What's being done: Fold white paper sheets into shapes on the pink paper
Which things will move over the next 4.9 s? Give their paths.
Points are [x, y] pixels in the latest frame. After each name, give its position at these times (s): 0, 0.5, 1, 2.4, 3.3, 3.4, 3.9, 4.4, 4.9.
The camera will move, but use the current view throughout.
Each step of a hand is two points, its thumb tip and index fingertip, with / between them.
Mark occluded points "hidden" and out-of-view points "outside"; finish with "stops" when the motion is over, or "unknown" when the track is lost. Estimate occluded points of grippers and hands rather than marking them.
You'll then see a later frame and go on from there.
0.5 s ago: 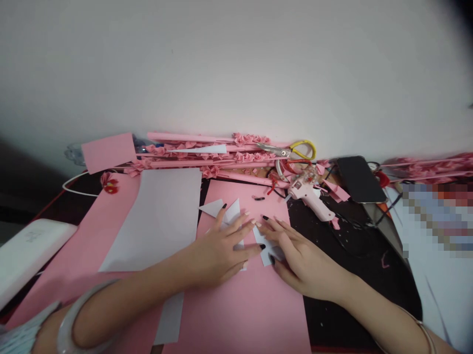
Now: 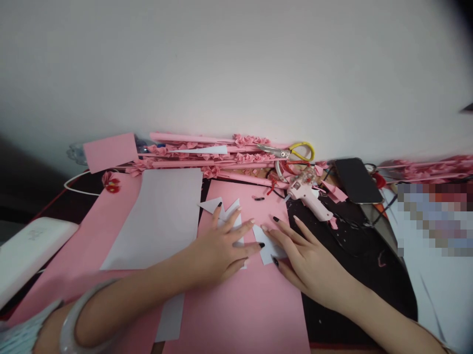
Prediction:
small white folded paper triangle: [268, 247] [272, 248] [267, 247] [253, 242] [258, 251] [258, 250] [252, 245] [254, 251] [251, 251]
left hand: [246, 258]/[261, 249] [246, 260]/[263, 249] [246, 261]/[265, 249] [249, 252]/[256, 224] [246, 250]/[261, 238] [247, 251]/[261, 238] [248, 255]/[257, 233] [249, 251]/[255, 252] [249, 256]/[254, 256]
right hand: [284, 258]/[267, 232] [290, 242]/[285, 234] [274, 234]/[277, 247] [263, 253]/[259, 234] [270, 241]/[265, 237] [270, 242]/[265, 238] [264, 253]/[262, 239] [263, 253]/[263, 250] [263, 252]/[263, 254]

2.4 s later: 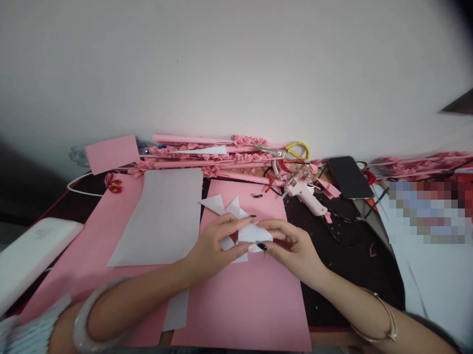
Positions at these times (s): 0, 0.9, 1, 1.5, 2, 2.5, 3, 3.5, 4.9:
small white folded paper triangle: [253, 235] [259, 243] [258, 242] [253, 238] [255, 244] [252, 244] [251, 248] stops
left hand: [250, 244]/[256, 218] [247, 243]/[261, 231] [248, 244]/[261, 231] [249, 247]/[257, 227] [250, 244]/[256, 245] [250, 248]/[254, 249] [253, 249]/[256, 254] [252, 247]/[254, 256] [253, 253]/[249, 260]
right hand: [263, 244]/[259, 228] [270, 234]/[264, 231] [269, 235]/[264, 231] [264, 245]/[261, 232] [263, 245]/[263, 242] [263, 243]/[263, 246] [261, 243]/[265, 248] [263, 241]/[267, 252] [264, 238]/[266, 254]

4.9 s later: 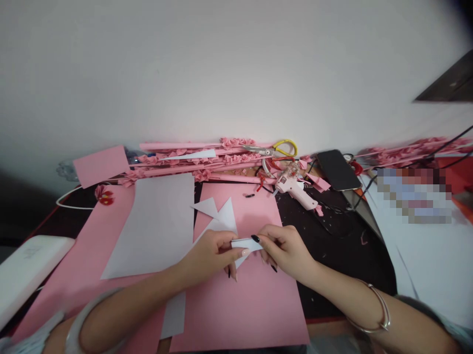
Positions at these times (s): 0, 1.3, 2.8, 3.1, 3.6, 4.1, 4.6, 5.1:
small white folded paper triangle: [246, 247] [244, 256] [243, 259] [243, 247] [243, 248] [245, 244] [244, 245] [244, 239]
left hand: [246, 252]/[243, 259] [245, 250]/[247, 263] [241, 250]/[244, 262] [234, 239]/[236, 251] [238, 240]/[242, 244] [237, 241]/[238, 214] [238, 247]/[246, 234] [240, 249]/[243, 231]
right hand: [255, 236]/[259, 252] [255, 247]/[256, 260] [251, 251]/[250, 257] [265, 230]/[264, 238] [258, 245]/[249, 241] [261, 232]/[254, 216] [255, 243]/[251, 229] [255, 243]/[249, 227]

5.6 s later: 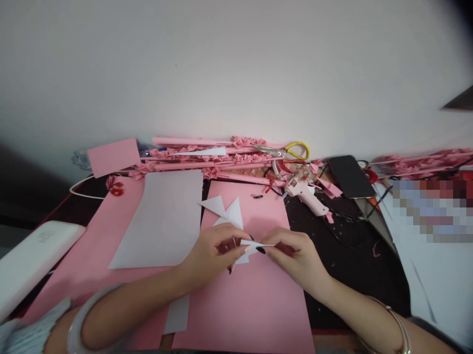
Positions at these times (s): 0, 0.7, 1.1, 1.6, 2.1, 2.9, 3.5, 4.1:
small white folded paper triangle: [252, 247] [250, 252] [265, 226] [248, 244] [243, 226] [243, 242] [242, 246] [250, 242]
left hand: [248, 248]/[253, 246] [245, 244]/[252, 250] [229, 219]/[236, 222] [242, 236]/[246, 244] [231, 222]/[235, 228] [238, 251]/[255, 226] [237, 226]/[236, 219] [241, 240]/[249, 241]
right hand: [263, 247]/[261, 250] [262, 249]/[255, 254] [276, 225]/[271, 231] [261, 238]/[252, 243] [273, 224]/[266, 219] [263, 233]/[264, 239] [258, 249]/[252, 233] [263, 243]/[259, 244]

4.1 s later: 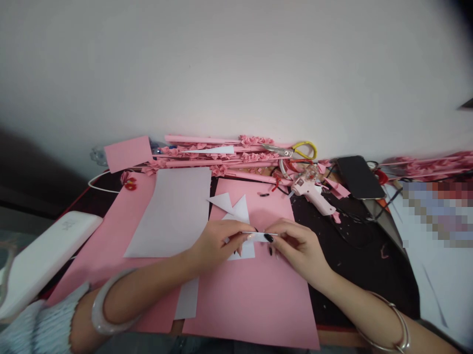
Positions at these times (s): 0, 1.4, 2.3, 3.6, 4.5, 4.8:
small white folded paper triangle: [258, 237] [253, 244] [254, 238] [255, 245] [252, 225] [257, 239]
left hand: [248, 235]/[257, 236] [249, 237]/[251, 248] [253, 238]/[261, 230] [247, 234]/[254, 239] [244, 224]/[245, 232] [255, 247]/[262, 234]
right hand: [270, 238]/[266, 239] [274, 237]/[272, 248] [271, 234]/[269, 231] [273, 238]/[271, 244] [287, 221]/[278, 220] [270, 237]/[271, 248]

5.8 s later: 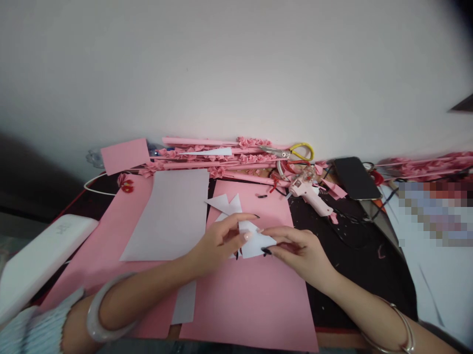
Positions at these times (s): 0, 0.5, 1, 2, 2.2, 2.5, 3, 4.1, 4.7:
small white folded paper triangle: [254, 241] [255, 247] [256, 247] [255, 230] [255, 228] [259, 241] [264, 236] [259, 246] [258, 246]
left hand: [250, 236]/[257, 220] [253, 246]/[261, 237] [250, 246]/[261, 246] [240, 227]/[246, 233] [240, 228]/[245, 234] [251, 234]/[257, 245] [248, 234]/[255, 228] [246, 242]/[250, 237] [243, 242]/[249, 240]
right hand: [268, 250]/[261, 235] [271, 240]/[269, 242] [271, 248]/[268, 255] [280, 226]/[276, 234] [275, 227]/[272, 233] [269, 238]/[270, 249] [276, 222]/[278, 235] [263, 225]/[268, 232] [263, 225]/[267, 235]

